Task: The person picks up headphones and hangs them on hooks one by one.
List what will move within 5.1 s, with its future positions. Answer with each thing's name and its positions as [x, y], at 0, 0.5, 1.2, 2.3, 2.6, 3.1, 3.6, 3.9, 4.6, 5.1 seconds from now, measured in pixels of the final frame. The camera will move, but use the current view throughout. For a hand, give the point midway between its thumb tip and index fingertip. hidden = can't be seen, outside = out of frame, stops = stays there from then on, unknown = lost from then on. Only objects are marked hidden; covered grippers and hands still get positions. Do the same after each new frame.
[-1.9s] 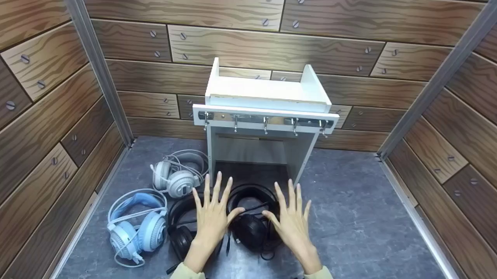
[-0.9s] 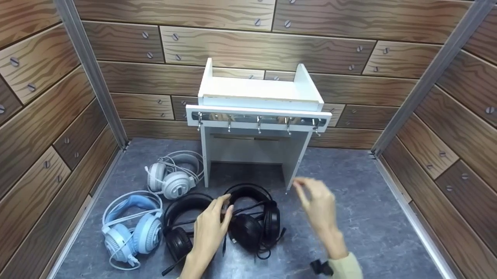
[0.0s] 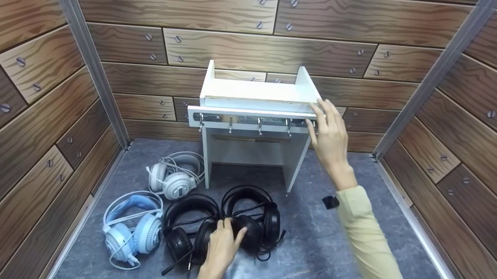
black headphones: [252, 219] [252, 219] [252, 219] [261, 217] [263, 216] [262, 217] [257, 212] [257, 208] [254, 200] [241, 196]
left hand: [246, 225] [246, 227] [248, 228] [254, 222] [254, 224] [250, 224] [248, 225] [248, 223] [242, 219] [229, 218]
right hand: [315, 117] [301, 110] stops

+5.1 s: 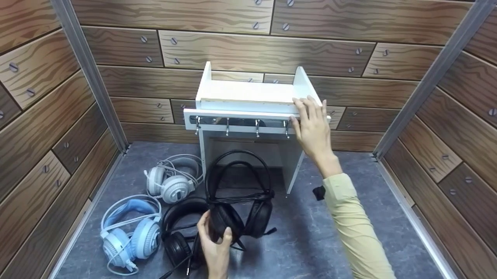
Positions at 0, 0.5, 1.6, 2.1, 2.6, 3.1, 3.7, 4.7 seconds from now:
black headphones: [239, 199] [217, 195] [200, 179] [201, 176] [199, 168] [197, 166] stops
left hand: [227, 221] [208, 220] [191, 201] [193, 199] [191, 191] [187, 183] [183, 179] [186, 185]

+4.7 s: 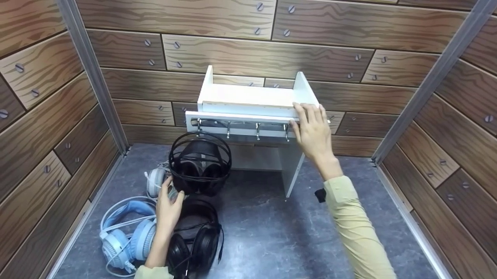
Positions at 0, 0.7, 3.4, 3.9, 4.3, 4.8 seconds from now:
black headphones: [193, 234] [193, 234] hidden [201, 241] [202, 233] [205, 210]
left hand: [186, 187] [174, 202] unknown

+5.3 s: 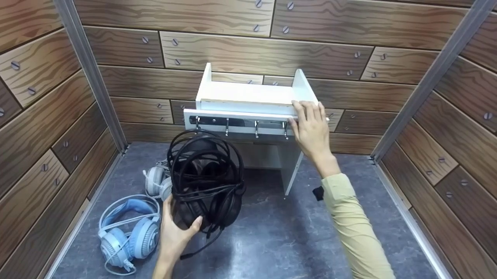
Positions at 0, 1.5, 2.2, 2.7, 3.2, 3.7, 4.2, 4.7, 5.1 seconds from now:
black headphones: [207, 188] [219, 176] [225, 174] stops
left hand: [199, 206] [213, 195] [205, 195] [181, 197] [144, 209] [116, 226] [121, 240] [122, 244] [120, 246]

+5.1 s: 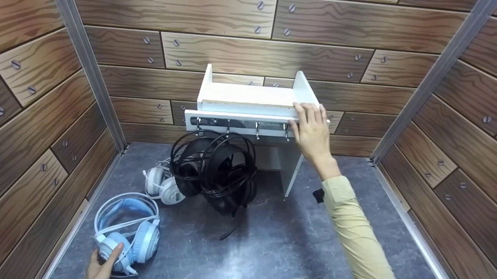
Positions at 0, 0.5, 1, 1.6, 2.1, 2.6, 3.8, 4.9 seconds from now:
light blue headphones: [127, 232] [126, 232] [125, 228] [145, 219] [166, 212] [202, 207] [254, 177] [262, 181]
left hand: [119, 247] [119, 249] [120, 249] [135, 242] [153, 235] [187, 227] [242, 191] [262, 201]

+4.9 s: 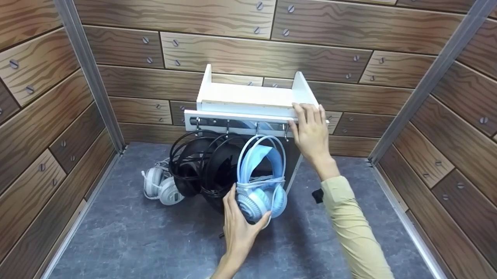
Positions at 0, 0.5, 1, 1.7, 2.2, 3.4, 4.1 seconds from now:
left hand: [261, 201] [259, 200] [254, 199] [201, 192] [157, 185] [158, 183] [162, 183]

